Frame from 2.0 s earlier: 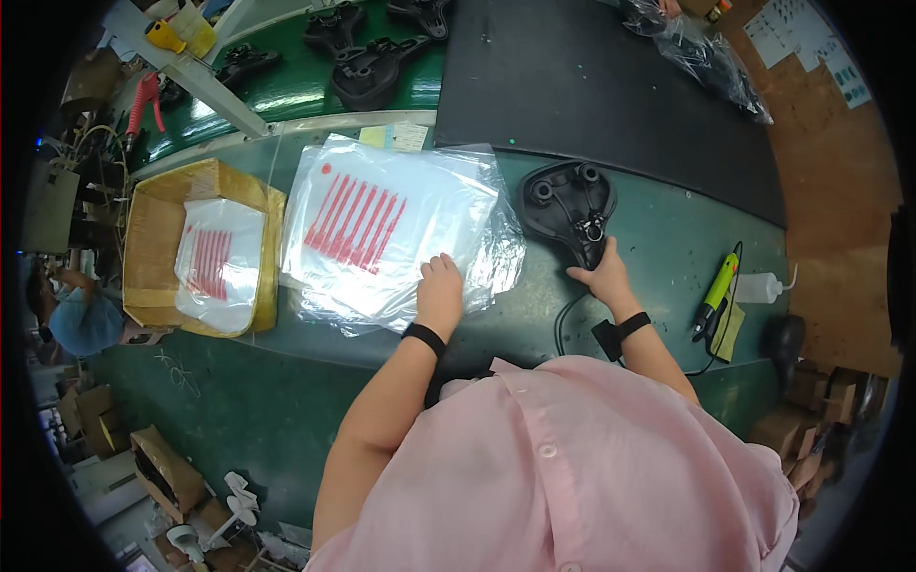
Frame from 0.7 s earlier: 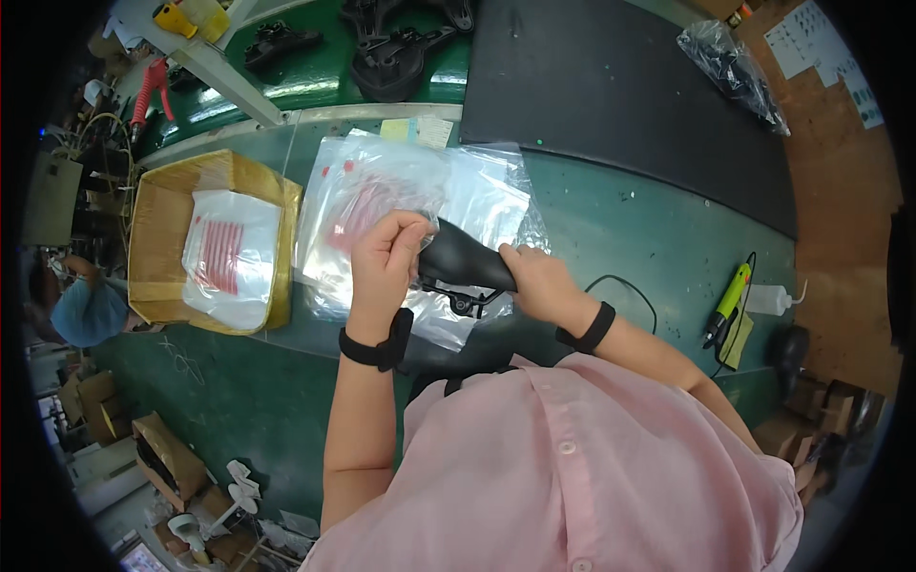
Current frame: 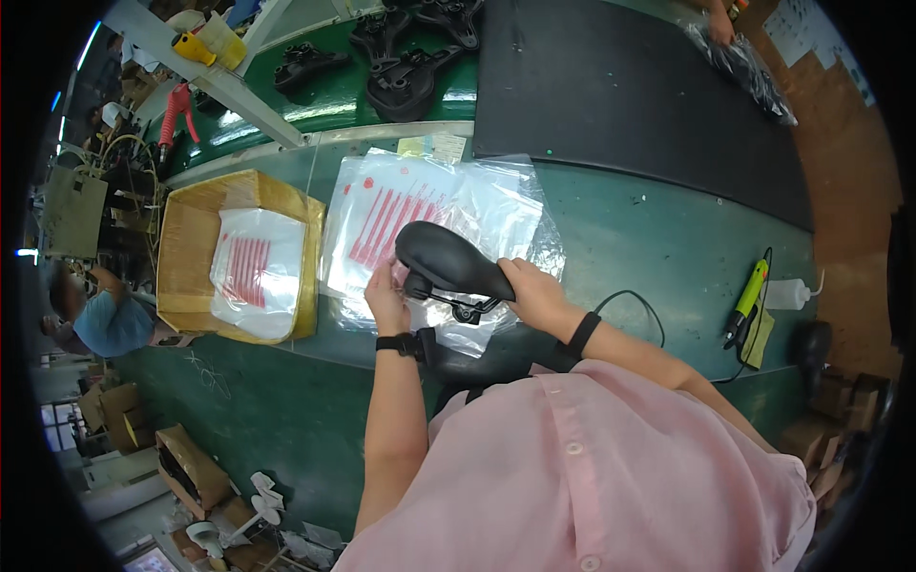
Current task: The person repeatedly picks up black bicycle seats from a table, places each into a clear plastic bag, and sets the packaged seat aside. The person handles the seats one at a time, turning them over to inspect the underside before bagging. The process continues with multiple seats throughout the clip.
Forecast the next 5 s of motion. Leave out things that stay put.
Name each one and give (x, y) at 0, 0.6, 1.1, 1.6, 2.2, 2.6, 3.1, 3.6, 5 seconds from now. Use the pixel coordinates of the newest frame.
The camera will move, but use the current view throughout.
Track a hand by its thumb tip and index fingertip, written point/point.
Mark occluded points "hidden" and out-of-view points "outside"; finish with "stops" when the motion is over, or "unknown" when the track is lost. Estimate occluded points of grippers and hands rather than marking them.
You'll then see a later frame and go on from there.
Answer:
black bicycle seat: (451, 267) (560, 201) (732, 71) (732, 71) (732, 71) (732, 71) (732, 71) (732, 71) hidden
black bicycle seat: (406, 83) (406, 83) (406, 83) (409, 93) (605, 165) (598, 241) (535, 229) (483, 246) (747, 89)
black bicycle seat: (308, 67) (308, 67) (308, 67) (308, 67) (308, 67) (308, 67) (308, 67) (308, 67) (355, 91)
clear plastic bag with red print: (422, 243) (573, 224) (735, 70) (735, 70) (735, 70) (735, 70) (735, 70) (735, 70) hidden
clear plastic bag with red print: hidden (420, 242) (420, 242) (420, 242) (430, 245) (433, 249) (431, 250) (433, 247) (743, 86)
left hand: (385, 260)/(395, 254) (595, 346)/(601, 319) (510, 307)/(508, 272) (499, 314)/(501, 289) (491, 269)/(484, 282) (486, 254)/(479, 272) (497, 257)/(497, 267) (491, 273)/(499, 259) (512, 296)/(509, 303)
right hand: (508, 297)/(503, 269) (567, 233)/(563, 229) (615, 48)/(616, 39) (461, 89)/(450, 67) (641, 239)/(609, 238) (609, 298)/(636, 266) (560, 297)/(575, 254) (542, 295)/(539, 258) (397, 103)/(393, 73)

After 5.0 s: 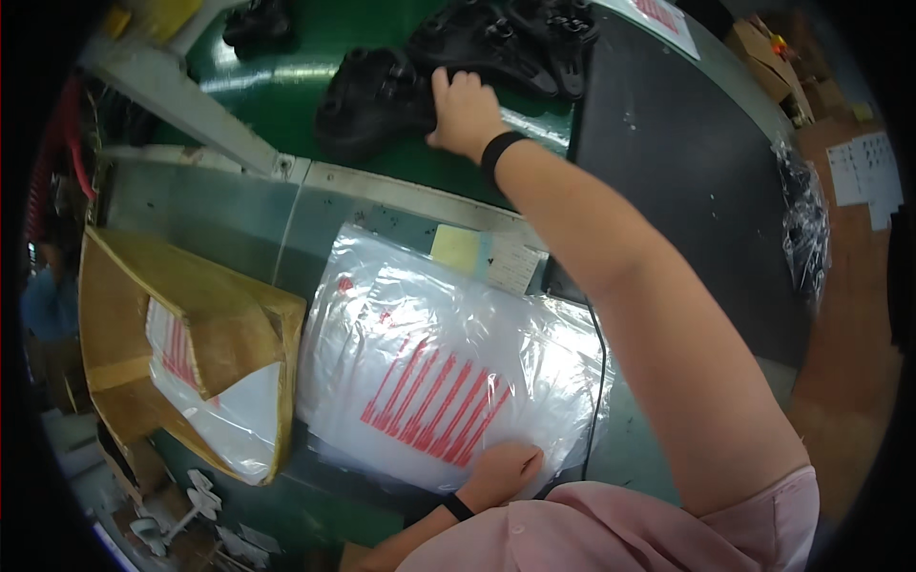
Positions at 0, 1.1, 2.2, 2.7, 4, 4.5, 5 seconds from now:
black bicycle seat: (378, 103) (623, 415) (713, 284) (792, 188) stops
black bicycle seat: (475, 43) (475, 43) (475, 43) (512, 67) (587, 457) (558, 451) (535, 414)
clear plastic bag with red print: (447, 383) (447, 361) (703, 294) (792, 188) stops
clear plastic bag with red print: hidden hidden (467, 409) (453, 396) (455, 383) (460, 381) (504, 362)
left hand: (540, 458)/(532, 461) (532, 417)/(533, 419) (586, 483)/(600, 452) (522, 470)/(519, 465) (496, 423)/(503, 423) (606, 465)/(599, 452) (673, 457)/(679, 443)
right hand: (434, 138)/(443, 89) (624, 508)/(645, 446) (741, 355)/(733, 340) (541, 114)/(557, 79) (590, 482)/(632, 438) (592, 489)/(613, 448) (577, 476)/(592, 446)

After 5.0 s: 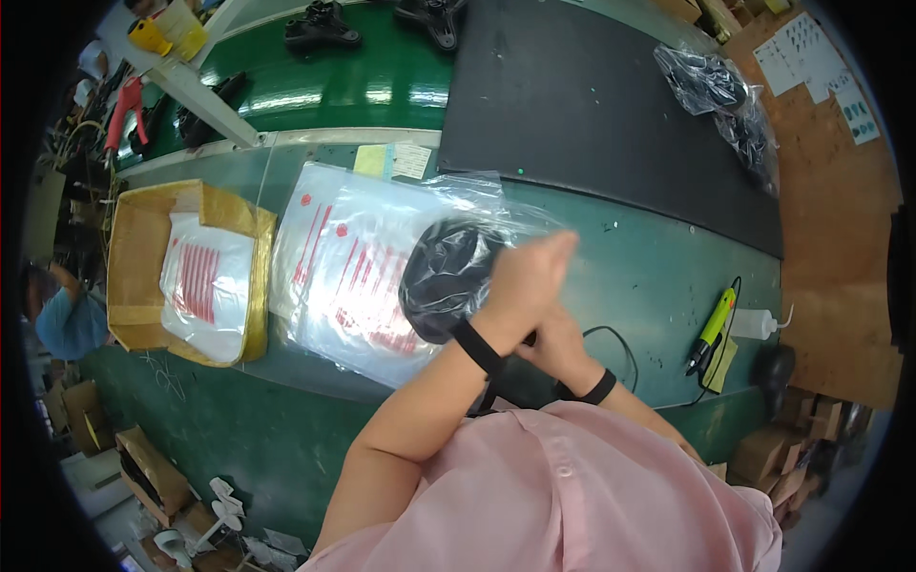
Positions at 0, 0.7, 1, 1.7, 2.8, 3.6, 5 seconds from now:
black bicycle seat: (458, 282) (748, 144) stops
black bicycle seat: (434, 17) (434, 17) (424, 11) (520, 104) (523, 346) (513, 346) (509, 340)
clear plastic bag with red print: (451, 275) (748, 144) stops
left hand: (572, 269)/(576, 256) (495, 356)/(504, 309) (493, 354)/(504, 328) (468, 306)/(471, 279) (487, 312)/(465, 287) (470, 305)/(461, 291) (490, 315)/(468, 278)
right hand: (513, 341)/(516, 303) (664, 102)/(659, 98) (444, 44)/(468, 31) (591, 201)/(516, 207) (532, 352)/(553, 333) (527, 348)/(552, 306) (495, 334)/(539, 277)

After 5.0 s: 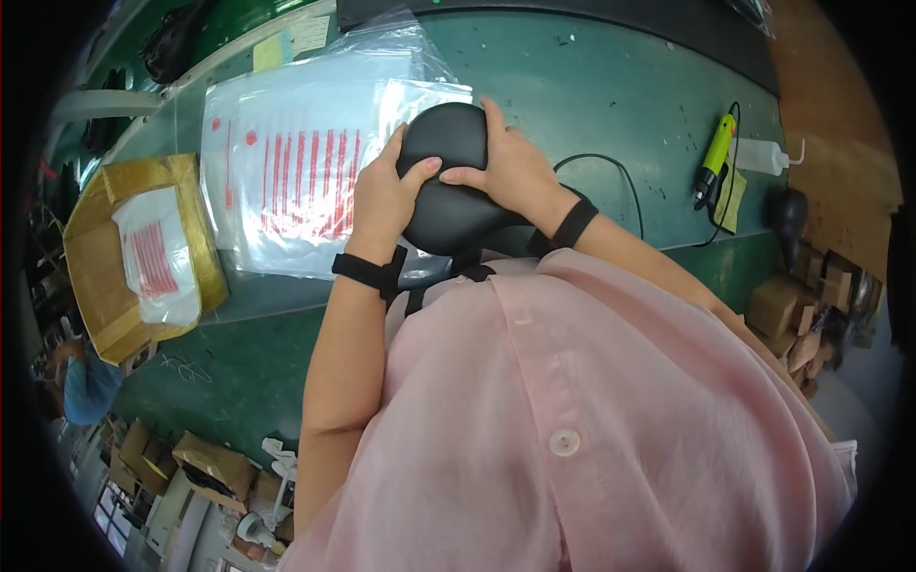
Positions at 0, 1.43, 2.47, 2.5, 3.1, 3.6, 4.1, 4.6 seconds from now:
black bicycle seat: (455, 179) (554, 79) (405, 138) (403, 150) (432, 72) outside stops
black bicycle seat: (175, 43) (175, 43) (175, 43) (175, 43) (175, 43) (175, 43) outside outside
clear plastic bag with red print: (326, 179) (342, 179) (348, 180) (347, 183) (463, 90) outside stops
left hand: (437, 160)/(403, 129) (456, 203)/(428, 183) (331, 170)/(342, 169) (318, 171)/(329, 171) (609, 251)/(631, 224) (449, 217)/(450, 170) (441, 214)/(445, 181) (424, 177)/(399, 146)
right hand: (449, 181)/(489, 106) (594, 153)/(621, 115) (477, 183)/(467, 138) (476, 184)/(463, 140) (471, 132)/(480, 103) outside outside (602, 80)/(506, 104)

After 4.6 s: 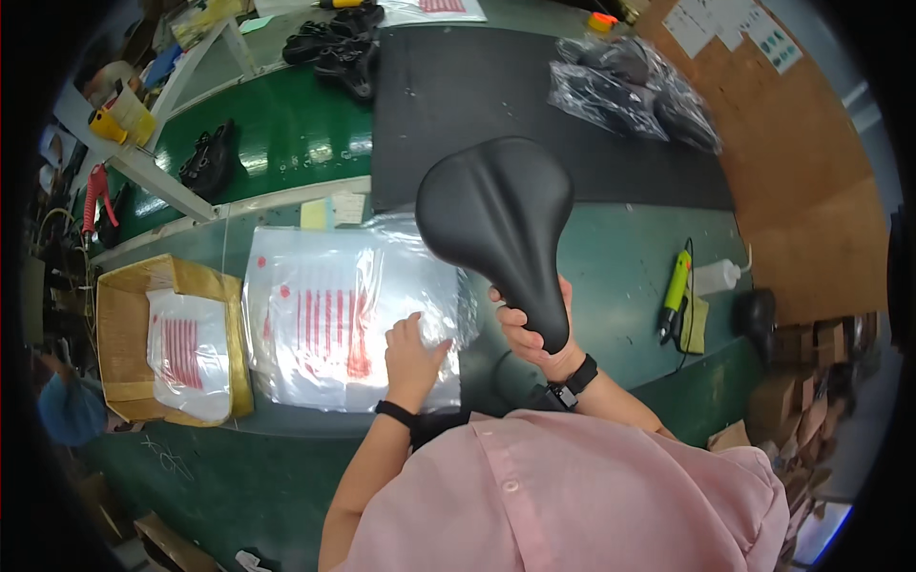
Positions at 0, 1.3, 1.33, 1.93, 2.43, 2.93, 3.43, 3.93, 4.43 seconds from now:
black bicycle seat: (504, 226) (397, 335) (398, 337) (507, 200) (645, 215) stops
black bicycle seat: (352, 66) (352, 66) (352, 66) (352, 66) (352, 66) (360, 69) (465, 214) (527, 324) (531, 323)
clear plastic bag with red print: (358, 326) (354, 324) (352, 327) (515, 225) (643, 209) stops
left hand: (434, 342)/(415, 316) (334, 318)/(343, 311) (348, 318)/(355, 310) (531, 366)/(543, 327) (421, 359)/(421, 333) (419, 353)/(419, 336) (447, 338)/(388, 283) (512, 342)/(486, 227) (496, 315)/(462, 247)
right hand: (564, 269)/(497, 294) (458, 361)/(451, 331) (457, 361)/(449, 332) (533, 223)/(529, 224) (370, 96)/(395, 69) (403, 80)/(368, 104) (544, 264)/(472, 283) (581, 370)/(542, 391) (595, 359)/(529, 377)

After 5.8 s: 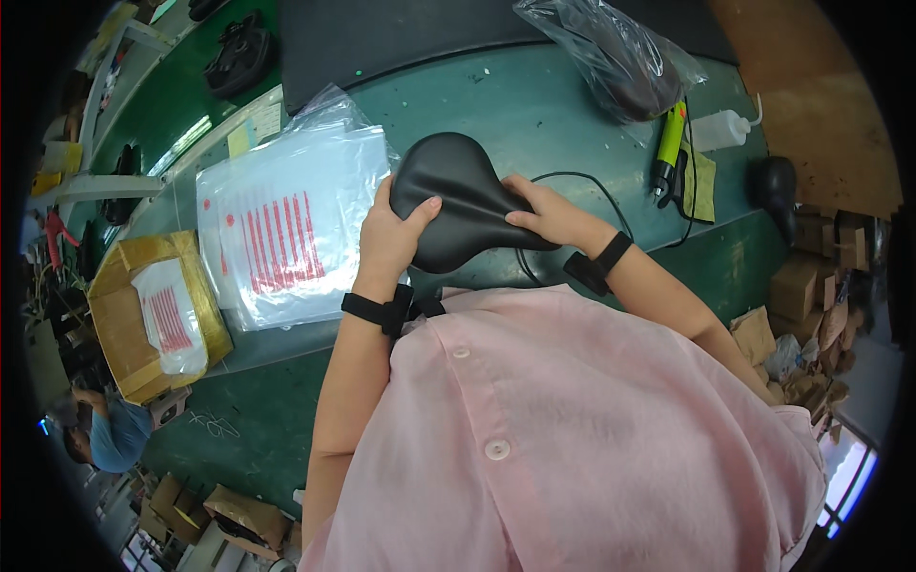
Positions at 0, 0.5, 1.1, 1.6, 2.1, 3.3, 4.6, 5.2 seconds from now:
black bicycle seat: (624, 64) (624, 64) (624, 64) (624, 64) (624, 64) (624, 64) (610, 69) outside
black bicycle seat: (458, 203) (456, 200) (538, 184) (486, 151) (489, 162) (301, 244) outside hidden
black bicycle seat: (239, 57) (239, 57) (239, 57) (239, 57) (239, 57) (239, 57) (247, 49) (214, 101)
clear plastic bag with red print: (615, 57) (615, 57) (615, 57) (615, 57) (615, 57) (615, 57) (592, 51) outside
clear plastic bag with red print: (301, 236) (301, 236) (301, 236) (304, 235) (310, 239) (293, 226) outside hidden
left hand: (433, 203)/(400, 182) (437, 201)/(396, 176) (461, 222)/(409, 92) (384, 231)/(373, 229) (341, 232)/(347, 239) (254, 263)/(259, 245) (242, 78)/(249, 84) (196, 150)/(201, 133)
right hand: (505, 218)/(502, 191) (479, 203)/(498, 185) (597, 224)/(515, 212) (502, 205)/(527, 146) (515, 207)/(509, 198) (368, 244)/(343, 217) (573, 17)/(580, 18) outside

